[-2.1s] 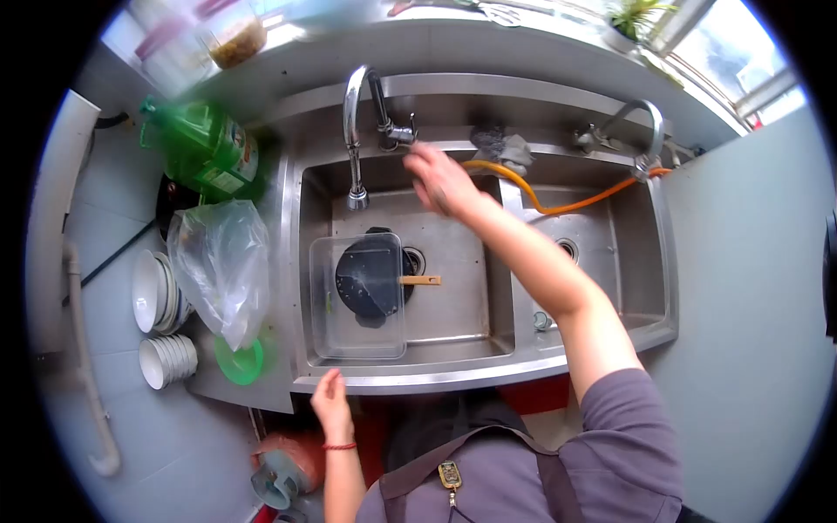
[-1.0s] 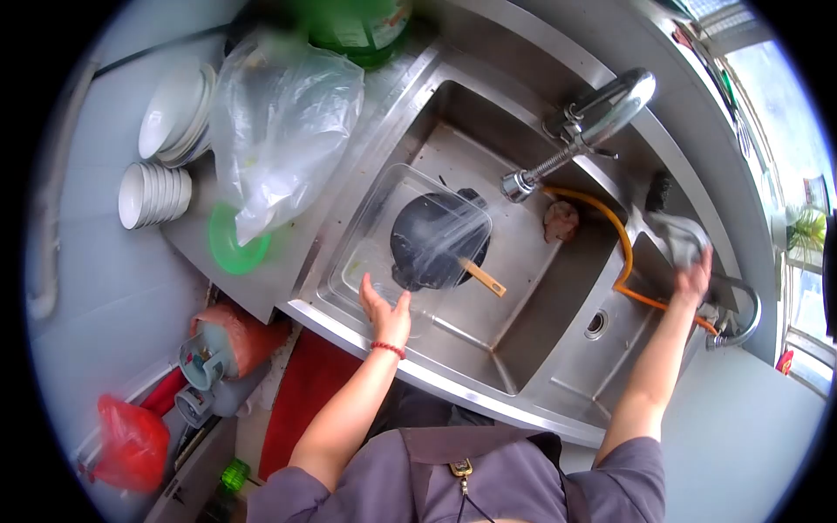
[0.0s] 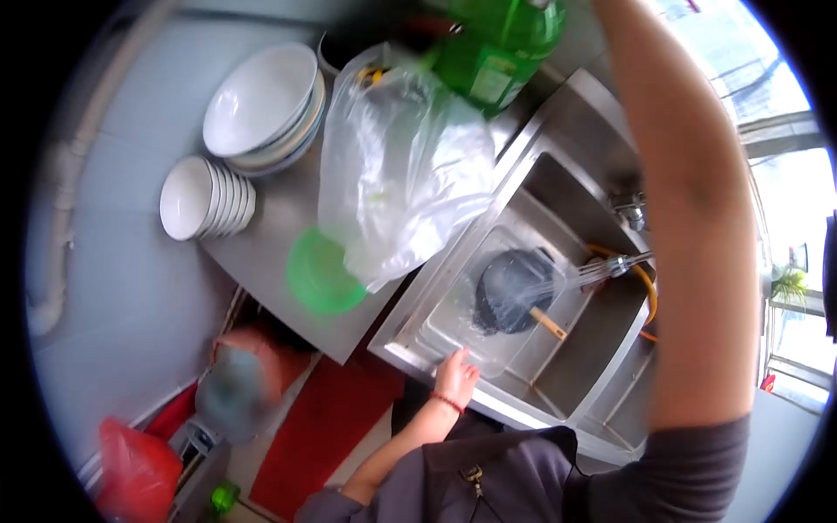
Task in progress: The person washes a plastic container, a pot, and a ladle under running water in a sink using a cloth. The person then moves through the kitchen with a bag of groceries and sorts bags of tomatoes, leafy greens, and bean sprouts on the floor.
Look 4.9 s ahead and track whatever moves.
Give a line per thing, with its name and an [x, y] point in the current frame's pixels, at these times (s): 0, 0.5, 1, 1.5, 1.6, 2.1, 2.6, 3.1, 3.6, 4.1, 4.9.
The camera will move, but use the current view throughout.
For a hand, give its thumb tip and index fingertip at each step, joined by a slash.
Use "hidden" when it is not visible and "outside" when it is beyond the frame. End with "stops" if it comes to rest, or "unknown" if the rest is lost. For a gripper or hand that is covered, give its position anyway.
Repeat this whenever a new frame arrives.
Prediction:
clear plastic container: hidden hidden [515, 295] [544, 300] [548, 299] [590, 288] [578, 307] [586, 305] [570, 321] [600, 328] [597, 289]
grey dishcloth: hidden hidden [567, 260] [516, 264] [500, 289] [536, 325] [533, 343] [559, 345] [568, 329] [599, 282] [572, 308]

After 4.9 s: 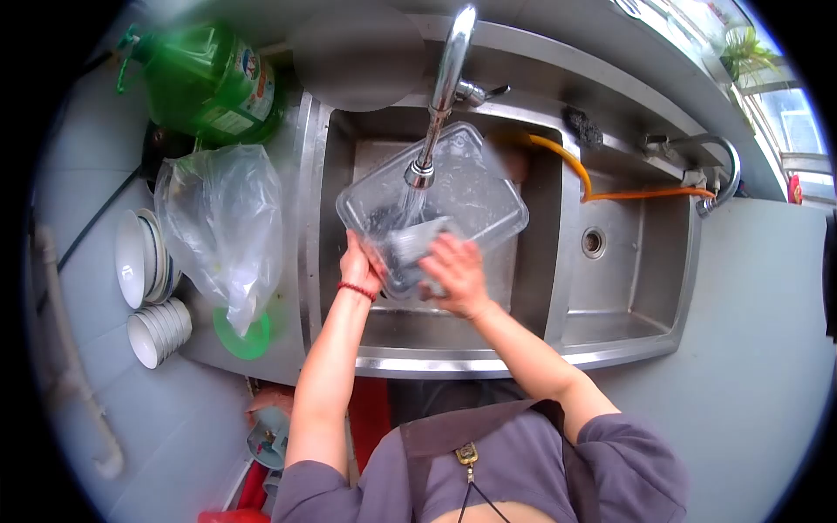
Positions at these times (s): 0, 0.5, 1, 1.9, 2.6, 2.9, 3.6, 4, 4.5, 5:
clear plastic container: [433, 207] [499, 239] [393, 240] [394, 231] [417, 265] [468, 243] [383, 287] [364, 263] [451, 265] [365, 253]
grey dishcloth: [420, 243] [520, 328] [377, 315] [420, 276] [582, 266] [574, 312] [507, 237] [496, 226] stops
left hand: [348, 231]/[366, 241] [409, 215]/[433, 221] [370, 293]/[371, 287] [321, 285]/[351, 258] [360, 307]/[368, 291] [404, 263]/[408, 237] [330, 340]/[332, 311] [338, 352]/[318, 323] [397, 301]/[401, 291] [324, 312]/[299, 259]
right hand: [429, 280]/[425, 255] [532, 313]/[529, 288] [414, 340]/[395, 319] [446, 308]/[427, 293] [583, 288]/[586, 267] [576, 320]/[579, 302] [496, 259]/[515, 216] [403, 198]/[405, 187] [528, 277]/[515, 233] [427, 248]/[432, 238]

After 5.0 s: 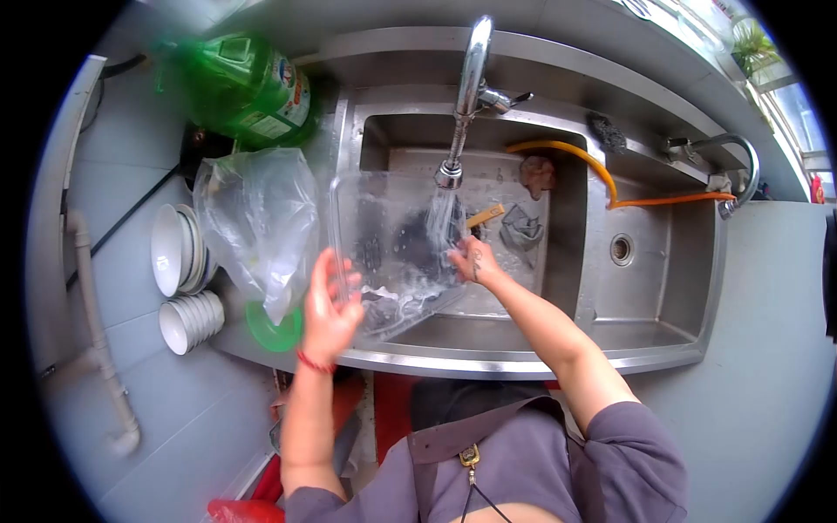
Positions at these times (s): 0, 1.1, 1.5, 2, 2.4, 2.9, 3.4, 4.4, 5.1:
clear plastic container: [396, 251] [438, 231] [422, 274] [463, 263] [447, 266] [503, 243] [419, 300] [269, 287] [270, 292]
metal ladle with wooden handle: [468, 224] [468, 224] [468, 224] [468, 224] [468, 224] [468, 224] [468, 224] [468, 224] [433, 278]
grey dishcloth: [521, 228] [521, 228] [521, 228] [521, 228] [521, 228] hidden hidden [500, 246] [487, 253]
left hand: [355, 302]/[333, 252] [347, 218]/[364, 238] [337, 285]/[346, 295] [414, 262]/[414, 269] [378, 276]/[374, 244] [431, 241]/[431, 231] [327, 316]/[323, 301] [278, 351]/[286, 346] [449, 287]/[458, 292]
right hand: [457, 250]/[462, 240] [551, 240]/[515, 250] [494, 235]/[474, 231] [527, 269]/[530, 214] [505, 270]/[506, 242] [560, 240]/[566, 217] [499, 251]/[503, 228] [506, 258]/[502, 249] [494, 266]/[483, 251]

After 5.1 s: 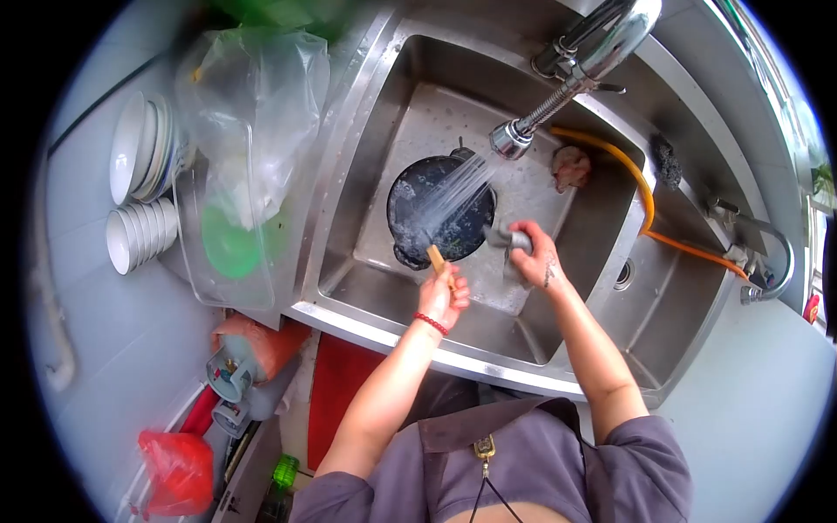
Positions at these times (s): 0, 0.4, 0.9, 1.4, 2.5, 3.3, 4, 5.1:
metal ladle with wooden handle: [430, 246] [433, 263] [409, 265] [436, 269] [408, 243] [424, 259] [375, 276] [440, 159]
grey dishcloth: [510, 245] [456, 211] [427, 231] [452, 208] [497, 200] [432, 204] [466, 213] [491, 219]
left hand: [448, 264]/[456, 272] [429, 309]/[421, 317] [387, 303]/[388, 292] [440, 304]/[441, 311] [403, 287]/[398, 283] [428, 292]/[421, 283] [385, 316]/[379, 317] [418, 199]/[411, 176]
right hand: [509, 260]/[502, 237] [449, 232]/[440, 223] [458, 227]/[438, 219] [466, 195]/[466, 190] [491, 195]/[494, 168] [425, 233]/[431, 209] [465, 219]/[460, 206] [491, 217]/[484, 205]

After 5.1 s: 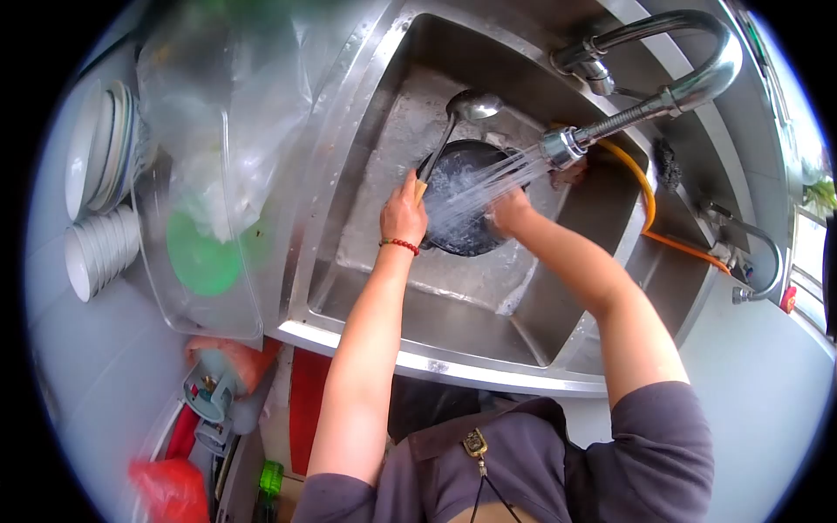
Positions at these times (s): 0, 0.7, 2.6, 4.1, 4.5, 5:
grey dishcloth: [490, 218] [481, 239] [491, 163] [486, 184] [505, 201] [460, 166]
right hand: [491, 216]/[482, 203] [483, 228]/[475, 211] [470, 160]/[461, 157] [482, 194]/[480, 182] [506, 213]/[514, 204] [463, 169]/[461, 166]

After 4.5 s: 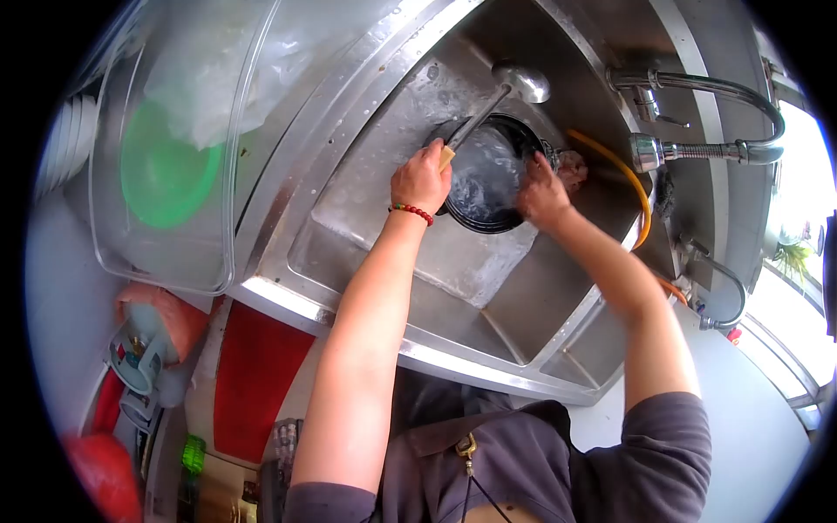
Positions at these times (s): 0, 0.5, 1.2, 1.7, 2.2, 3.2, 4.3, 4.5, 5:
black two-handled pot: [489, 173] [496, 172] [503, 168] [502, 170] [510, 160] [531, 157] [518, 160] stops
metal ladle with wooden handle: [475, 123] [472, 123] [460, 113] [455, 114] [364, 209] [367, 203] [439, 119] [429, 106] [437, 120]
grey dishcloth: [521, 190] [488, 142] [484, 189] [498, 207] [495, 192] [488, 158] [433, 154] [439, 181] [466, 170]
left hand: [445, 164]/[440, 142] [449, 161]/[441, 141] [453, 154]/[436, 147] [445, 160]/[427, 143] [406, 286]/[398, 254] [400, 263]/[396, 240] [431, 161]/[419, 138] [427, 154]/[416, 134] [420, 161]/[416, 137]
right hand: [520, 202]/[527, 195] [490, 146]/[489, 143] [498, 223]/[490, 206] [501, 227]/[501, 216] [537, 143]/[517, 161] [467, 205]/[484, 196] [434, 157]/[449, 141] [440, 170]/[439, 159] [450, 189]/[447, 176]

